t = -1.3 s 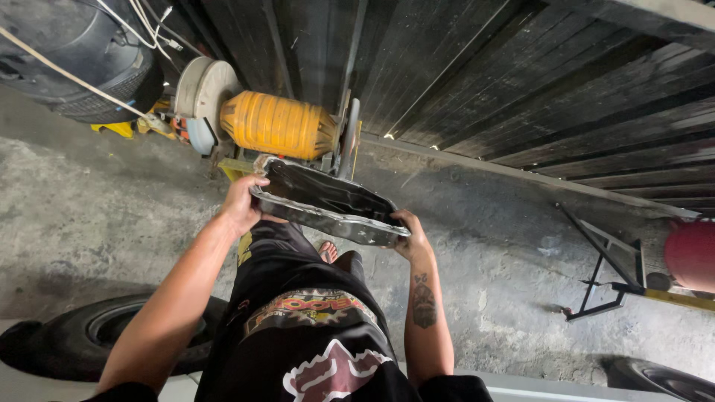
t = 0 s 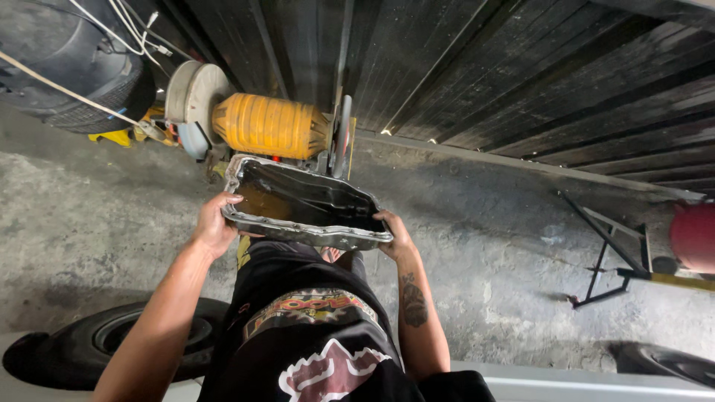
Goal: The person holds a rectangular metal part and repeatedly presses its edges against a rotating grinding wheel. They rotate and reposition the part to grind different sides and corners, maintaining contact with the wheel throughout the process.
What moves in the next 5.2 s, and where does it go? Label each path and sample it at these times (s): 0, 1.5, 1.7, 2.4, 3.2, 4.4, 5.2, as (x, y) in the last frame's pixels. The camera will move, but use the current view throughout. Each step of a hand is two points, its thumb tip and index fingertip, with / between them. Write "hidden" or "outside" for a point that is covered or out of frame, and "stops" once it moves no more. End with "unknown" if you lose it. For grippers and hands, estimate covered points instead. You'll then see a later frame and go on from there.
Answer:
black metal oil pan: (307, 204) (331, 203) (329, 200) (344, 200) (334, 206) (342, 221) (335, 218)
left hand: (234, 197)/(245, 198) (268, 185)/(276, 187) (263, 182)/(277, 184) (284, 173)/(290, 175) (268, 190)/(284, 192) (275, 216)/(283, 214) (275, 216)/(278, 213)
right hand: (378, 214)/(372, 215) (399, 214)/(396, 217) (399, 205)/(395, 206) (410, 207)/(401, 210) (403, 217)/(402, 221) (407, 245)/(402, 232) (396, 241)/(394, 227)

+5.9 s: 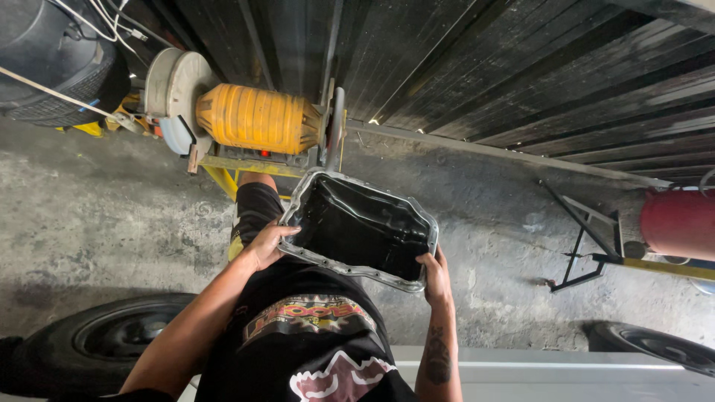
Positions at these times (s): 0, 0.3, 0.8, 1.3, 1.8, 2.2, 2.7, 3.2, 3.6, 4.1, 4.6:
black metal oil pan: (359, 230) (365, 233) (370, 233) (353, 220) (329, 199) (351, 203) (343, 203) (364, 213) (358, 210) (347, 203) (347, 207)
left hand: (297, 228)/(301, 219) (304, 229)/(308, 222) (308, 228)/(304, 224) (291, 216)/(293, 213) (267, 187)/(274, 190) (293, 180)/(299, 184) (283, 178)/(288, 181) (306, 188)/(311, 192) (293, 190)/(301, 192) (282, 183)/(285, 181) (283, 190)/(290, 190)
right hand: (421, 258)/(421, 234) (427, 263)/(427, 239) (430, 267)/(431, 243) (419, 242)/(413, 230) (397, 212)/(396, 214) (417, 219)/(408, 221) (411, 215)/(401, 217) (430, 231)/(424, 236) (427, 224)/(424, 234) (417, 219)/(411, 221) (417, 223)/(414, 228)

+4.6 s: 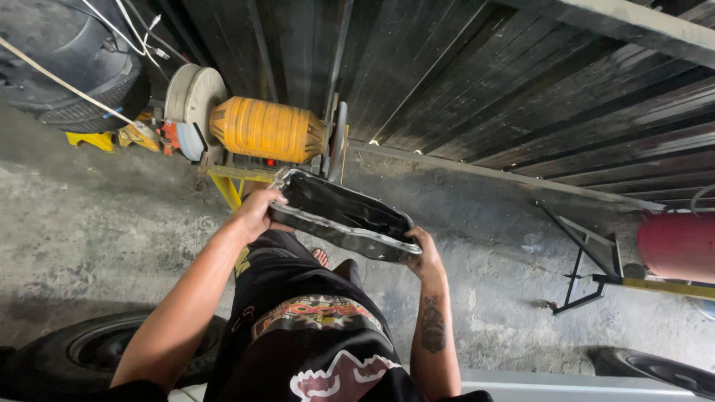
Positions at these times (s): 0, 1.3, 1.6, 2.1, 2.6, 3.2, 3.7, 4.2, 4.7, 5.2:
black metal oil pan: (344, 216) (355, 228) (363, 231) (358, 229) (351, 221) (364, 225) (364, 226) (357, 229) (355, 232) (368, 239)
left hand: (283, 197)/(290, 197) (296, 212)/(300, 216) (305, 211)/(311, 214) (296, 211)/(301, 215) (294, 200)/(299, 203) (311, 196)/(314, 202) (308, 203)/(312, 208) (297, 216)/(297, 218) (298, 220)/(298, 219) (305, 228)/(304, 225)
right hand: (413, 232)/(410, 237) (420, 247)/(416, 245) (425, 249)/(422, 254) (420, 247)/(414, 250) (415, 239)/(410, 241) (422, 241)/(418, 246) (423, 246)/(419, 249) (420, 250)/(413, 248) (419, 255)/(415, 256) (431, 266)/(426, 261)

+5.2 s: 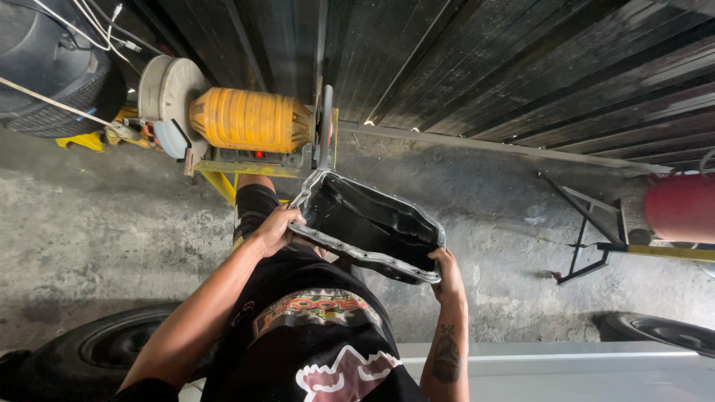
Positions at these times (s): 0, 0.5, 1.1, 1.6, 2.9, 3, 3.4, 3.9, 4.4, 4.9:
black metal oil pan: (368, 227) (347, 220) (336, 211) (330, 207) (365, 247) (363, 247) (354, 245) (313, 254) (270, 242) (275, 235)
left hand: (302, 218)/(301, 215) (281, 224)/(286, 211) (273, 217)/(278, 208) (271, 213)/(274, 209) (301, 269)/(299, 262) (299, 269)/(297, 262) (288, 269)/(286, 257) (257, 265)/(256, 264) (227, 274)/(230, 283) (231, 264)/(234, 273)
right hand: (434, 252)/(428, 248) (414, 243)/(406, 231) (403, 225)/(399, 218) (401, 224)/(395, 218) (430, 293)/(437, 259) (431, 294)/(439, 257) (426, 289)/(434, 248) (383, 244)/(383, 225) (336, 199)/(339, 191) (340, 197)/(341, 190)

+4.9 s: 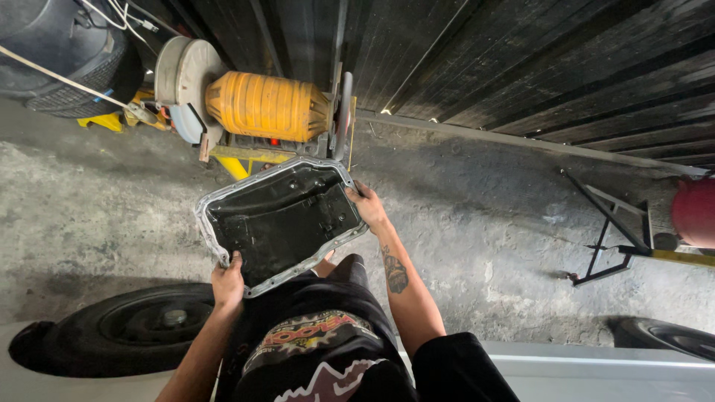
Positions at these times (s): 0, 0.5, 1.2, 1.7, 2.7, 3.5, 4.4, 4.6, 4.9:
black metal oil pan: (281, 226) (288, 226) (301, 226) (308, 226) (325, 220) (307, 222) (338, 216) (344, 214) (354, 217)
left hand: (237, 252)/(240, 261) (241, 251)/(244, 258) (253, 247)/(256, 259) (258, 244)/(260, 252) (272, 231)/(271, 237) (256, 241)/(258, 250) (284, 222)/(283, 231) (291, 219)/(289, 231) (301, 217)/(298, 229)
right hand: (347, 190)/(348, 182) (354, 193)/(354, 185) (369, 198)/(373, 190) (376, 205)/(377, 198) (393, 211)/(394, 204) (373, 200)/(377, 192) (405, 216)/(406, 209) (412, 220)/(410, 212) (420, 228)/(418, 220)

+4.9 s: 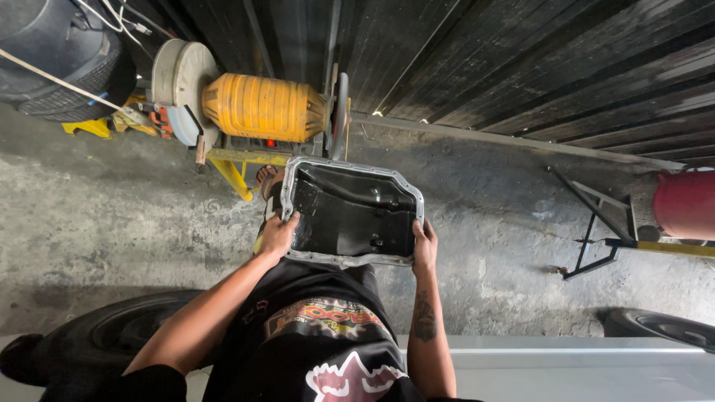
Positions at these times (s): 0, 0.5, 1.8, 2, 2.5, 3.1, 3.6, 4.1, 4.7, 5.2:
black metal oil pan: (351, 212) (362, 219) (374, 226) (376, 226) (376, 224) (371, 225) (362, 218) (348, 216) (350, 225) (321, 224)
left hand: (297, 213)/(294, 225) (309, 215)/(302, 230) (322, 217)/(312, 233) (324, 215)/(314, 230) (324, 213)/(314, 228) (318, 217)/(310, 229) (306, 217)/(302, 227) (280, 220)/(277, 229) (288, 213)/(276, 219) (266, 228)/(264, 238)
right hand: (417, 221)/(414, 214) (428, 234)/(425, 226) (436, 252)/(431, 247) (437, 253)/(433, 248) (437, 254)/(433, 248) (433, 251)/(431, 243) (427, 235)/(426, 227) (449, 223)/(437, 203) (419, 234)/(422, 209) (402, 212)/(393, 207)

